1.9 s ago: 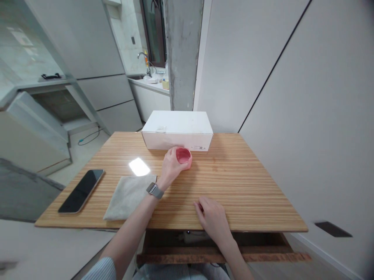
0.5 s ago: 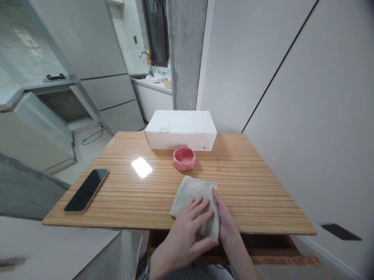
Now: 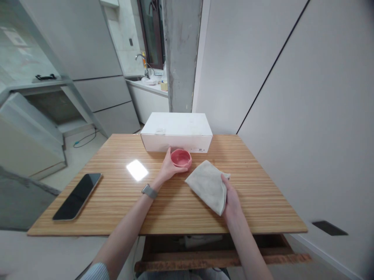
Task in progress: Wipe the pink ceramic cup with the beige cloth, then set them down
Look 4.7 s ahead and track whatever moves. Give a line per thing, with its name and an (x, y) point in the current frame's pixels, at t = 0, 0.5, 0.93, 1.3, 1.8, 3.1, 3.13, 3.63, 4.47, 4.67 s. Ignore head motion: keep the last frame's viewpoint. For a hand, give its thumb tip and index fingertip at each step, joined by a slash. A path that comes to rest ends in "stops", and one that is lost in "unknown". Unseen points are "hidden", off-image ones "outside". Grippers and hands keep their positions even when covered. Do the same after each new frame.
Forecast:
pink ceramic cup: (181, 160) (188, 163) (183, 170) (179, 162) (176, 167) (174, 169) (174, 169) (185, 163) (178, 170) (182, 169)
beige cloth: (209, 186) (202, 153) (190, 159) (191, 159) (187, 165) (187, 171) (187, 171) (196, 163) (190, 169) (193, 167)
left hand: (188, 169)/(175, 147) (188, 164)/(184, 151) (181, 157)/(187, 159) (181, 160)/(180, 155) (177, 154)/(185, 157) (175, 155)/(185, 160) (174, 155)/(185, 160) (183, 164)/(187, 158) (177, 155)/(188, 161) (180, 159)/(189, 161)
right hand: (218, 176)/(211, 174) (200, 153)/(196, 150) (189, 172)/(183, 160) (187, 169)/(181, 157) (179, 180)/(174, 167) (179, 183)/(174, 173) (178, 184)/(173, 173) (191, 172)/(185, 170) (184, 181)/(178, 175) (189, 175)/(185, 177)

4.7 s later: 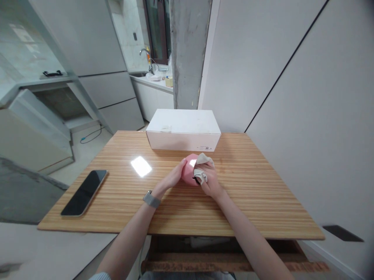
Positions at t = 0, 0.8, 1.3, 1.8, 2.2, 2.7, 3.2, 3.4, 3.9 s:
right hand: (198, 176)/(192, 177) (196, 177)/(192, 177) (194, 180)/(188, 176) (198, 176)/(194, 177) (202, 173)/(201, 180) (193, 179)/(188, 180) (196, 179)/(192, 178) (196, 176)/(194, 180) (196, 177)/(194, 181)

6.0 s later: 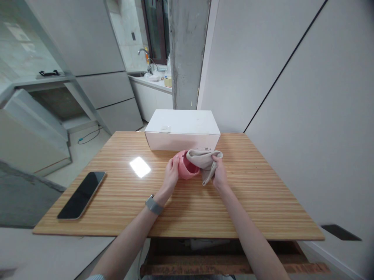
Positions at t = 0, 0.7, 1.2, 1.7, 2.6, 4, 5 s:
pink ceramic cup: (186, 165) (191, 176) (190, 168) (194, 171) (194, 164) (193, 163) (198, 171)
left hand: (178, 156)/(183, 157) (185, 159)/(193, 164) (181, 157)/(188, 157) (186, 160)/(190, 160) (185, 159)/(189, 157) (184, 158)/(191, 158) (188, 164)/(192, 169)
right hand: (213, 156)/(208, 155) (205, 158)/(198, 160) (203, 160)/(199, 159) (207, 156)/(202, 156) (205, 155)/(203, 153) (206, 158)/(202, 155) (210, 155)/(206, 153)

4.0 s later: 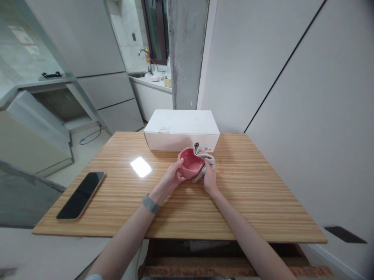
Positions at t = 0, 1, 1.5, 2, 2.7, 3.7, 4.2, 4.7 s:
pink ceramic cup: (191, 163) (196, 172) (194, 164) (190, 161) (191, 162) (195, 168) (197, 169) hidden
left hand: (183, 158)/(189, 158) (186, 164)/(190, 169) (184, 161)/(190, 164) (187, 163)/(189, 159) (186, 161)/(190, 160) (184, 160)/(189, 165) (186, 162)/(192, 164) unknown

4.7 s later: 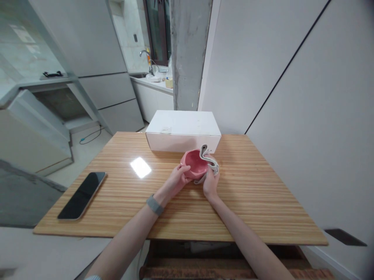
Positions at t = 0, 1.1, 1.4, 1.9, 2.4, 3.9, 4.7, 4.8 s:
pink ceramic cup: hidden (196, 167) (186, 158) (183, 158) (188, 161) (253, 166) (250, 166) (250, 166)
beige cloth: (209, 162) (210, 174) (197, 179) (224, 157) hidden (266, 206) stops
right hand: (208, 163)/(205, 157) (210, 157)/(198, 155) (202, 161)/(190, 159) (242, 159)/(231, 154) unknown

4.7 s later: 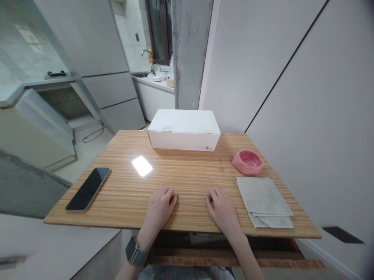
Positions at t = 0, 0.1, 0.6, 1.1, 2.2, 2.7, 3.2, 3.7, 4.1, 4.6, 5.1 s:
pink ceramic cup: (248, 163) (248, 163) (248, 163) (248, 163) (248, 163) (248, 163) (253, 162) (171, 155) (155, 155) stops
beige cloth: (264, 201) (264, 201) (264, 201) (264, 201) (264, 201) (264, 201) (264, 201) (264, 201) (264, 201) (257, 218) (211, 202)
left hand: (174, 195)/(172, 201) (175, 194)/(172, 201) (175, 194)/(172, 201) (175, 194)/(172, 201) (175, 194)/(172, 201) (237, 179)/(233, 174) (265, 169)/(252, 150) (178, 157)/(164, 144) (162, 156)/(148, 144) (176, 169)/(173, 160) (195, 195)/(183, 180)
right hand: (208, 197)/(209, 202) (208, 197)/(209, 202) (207, 197)/(209, 202) (207, 197)/(208, 201) (207, 197)/(208, 202) (209, 200)/(210, 206) (211, 202)/(210, 206) (209, 198)/(210, 207) (222, 201)/(223, 202) (257, 246)/(247, 223) (228, 208)/(228, 198)

